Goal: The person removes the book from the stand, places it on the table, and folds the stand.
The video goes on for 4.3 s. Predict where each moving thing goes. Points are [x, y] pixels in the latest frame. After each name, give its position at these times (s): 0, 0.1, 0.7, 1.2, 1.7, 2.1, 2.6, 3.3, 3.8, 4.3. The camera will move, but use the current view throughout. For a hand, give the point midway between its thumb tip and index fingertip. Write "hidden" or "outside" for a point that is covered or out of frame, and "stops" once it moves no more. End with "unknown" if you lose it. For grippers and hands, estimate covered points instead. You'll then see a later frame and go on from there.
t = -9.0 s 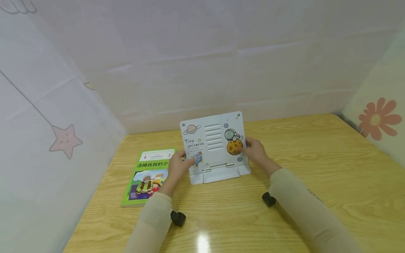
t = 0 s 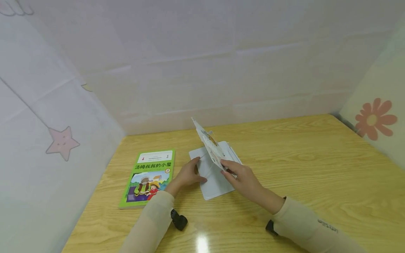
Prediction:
white folding book stand: [216, 161] [215, 161] [222, 159] [224, 159] [225, 159] [225, 159] [225, 159] [224, 159] [223, 159] [221, 161]
right hand: [226, 168] [226, 168] [237, 162] [241, 160] [243, 159] [243, 159] [243, 159] [242, 160] [241, 160] [236, 163]

